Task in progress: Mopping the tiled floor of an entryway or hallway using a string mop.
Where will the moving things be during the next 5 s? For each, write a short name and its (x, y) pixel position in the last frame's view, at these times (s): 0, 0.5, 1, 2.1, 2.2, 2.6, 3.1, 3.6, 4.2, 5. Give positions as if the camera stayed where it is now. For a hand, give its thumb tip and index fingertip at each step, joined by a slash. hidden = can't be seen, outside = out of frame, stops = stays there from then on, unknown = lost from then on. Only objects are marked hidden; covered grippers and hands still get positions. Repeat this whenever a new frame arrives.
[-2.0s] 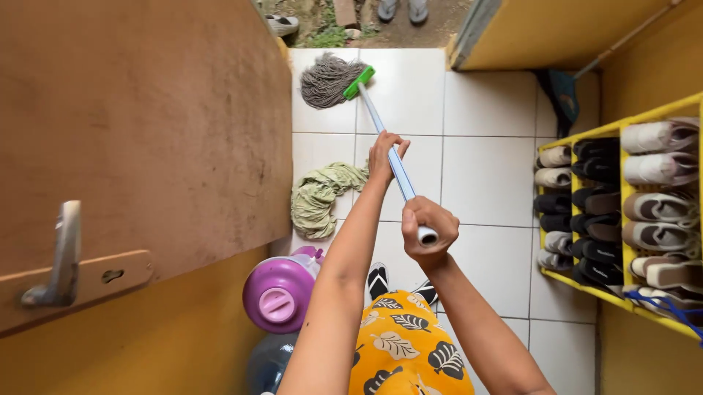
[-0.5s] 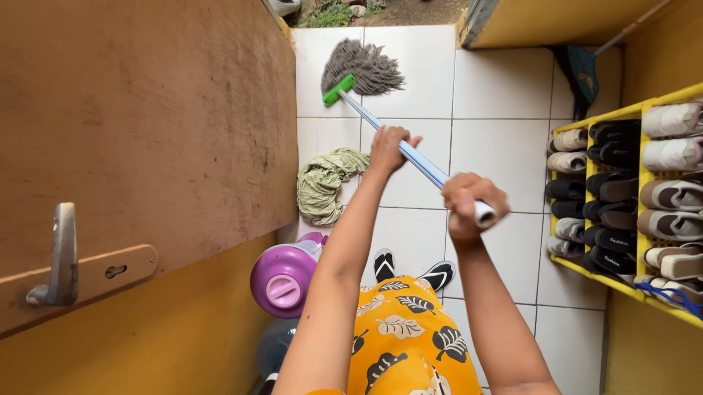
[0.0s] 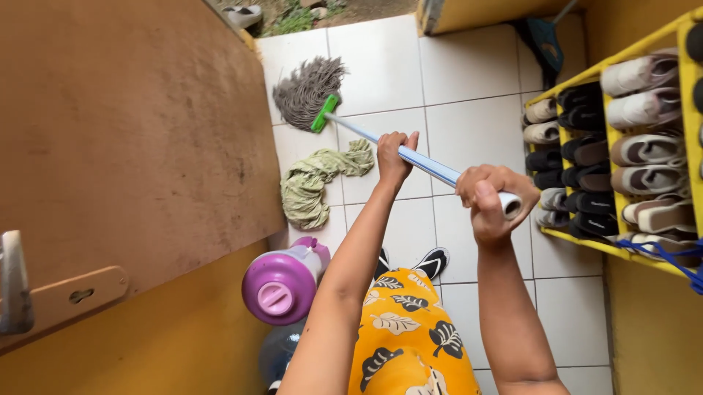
string mop with light blue handle and green clamp: (367, 135) (465, 128) (513, 118) (409, 128) (396, 139) (351, 142) (325, 179) (316, 167) (451, 199) (372, 241)
left hand: (416, 135)/(403, 152) (501, 147)/(479, 155) (533, 154)/(508, 159) (455, 151)/(438, 162) (452, 155)/(436, 168) (406, 149)/(394, 164) (390, 178)/(381, 194) (372, 170)/(362, 182) (504, 200)/(486, 212) (440, 206)/(430, 226)
right hand: (478, 184)/(477, 202) (547, 206)/(546, 219) (555, 218)/(553, 234) (517, 215)/(519, 226) (528, 210)/(530, 219) (448, 212)/(452, 221) (431, 248)/(437, 254) (394, 248)/(395, 259) (552, 317)/(556, 321) (509, 327)/(520, 319)

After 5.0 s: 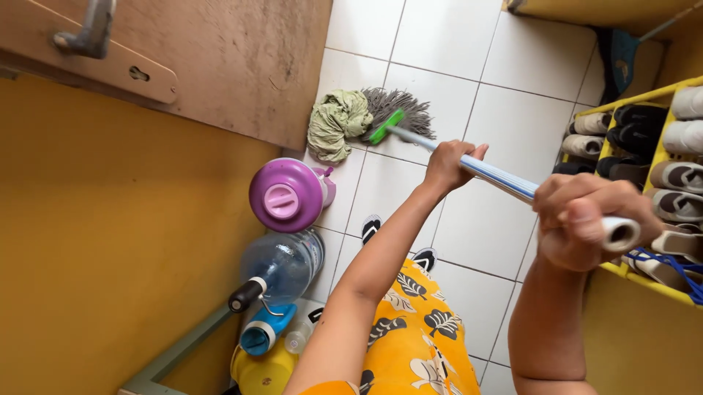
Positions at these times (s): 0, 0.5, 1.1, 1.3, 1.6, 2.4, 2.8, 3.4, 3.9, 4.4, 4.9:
string mop with light blue handle and green clamp: (423, 142) (406, 68) (354, 92) (355, 74) (385, 62) (378, 68) (422, 66) (566, 131) (464, 110) (493, 114) (610, 205)
left hand: (486, 147)/(466, 166) (447, 105)/(430, 113) (407, 115)/(396, 128) (401, 107)/(390, 120) (422, 103)/(409, 105) (419, 104)/(406, 114) (452, 107)/(452, 97) (578, 184)/(553, 181) (499, 155)/(479, 161) (503, 155)/(488, 156) (613, 247)/(581, 241)
right hand: (581, 197)/(586, 202) (434, 159)/(439, 166) (423, 165)/(429, 177) (394, 168)/(401, 180) (389, 162)/(394, 175) (415, 148)/(417, 157) (487, 155)/(482, 171) (605, 231)/(601, 240) (578, 237)/(577, 244) (565, 232)/(553, 246) outside/(694, 361)

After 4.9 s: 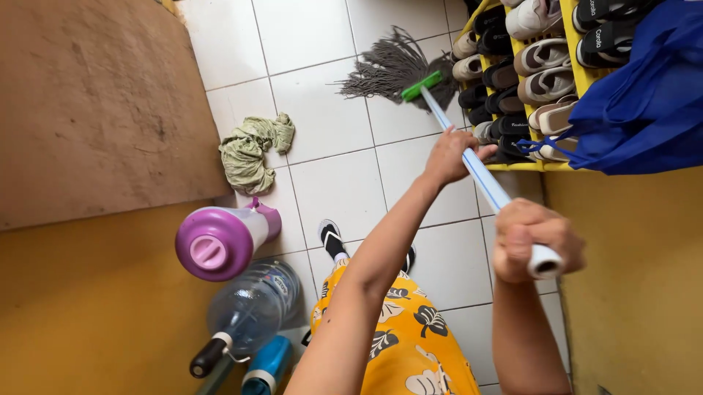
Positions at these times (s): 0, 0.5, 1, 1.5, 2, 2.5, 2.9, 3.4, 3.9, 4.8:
string mop with light blue handle and green clamp: (442, 116) (358, 151) (309, 160) (254, 176) (344, 169) (386, 168) (326, 197) (462, 174) (404, 219) (423, 366)
left hand: (492, 149)/(468, 156) (423, 155)/(409, 172) (374, 149)/(367, 168) (322, 165)/(320, 182) (400, 160)/(395, 180) (446, 172)/(432, 189) (387, 194)/(379, 208) (505, 171)/(493, 184) (463, 195)/(455, 209) (463, 290)/(460, 309)
right hand: (524, 222)/(526, 228) (514, 220)/(522, 223) (420, 211)/(428, 215) (342, 235)/(352, 238) (440, 255)/(451, 269) (496, 263)/(506, 271) (462, 270)/(461, 278) (606, 293)/(614, 303) (602, 280)/(609, 279) outside

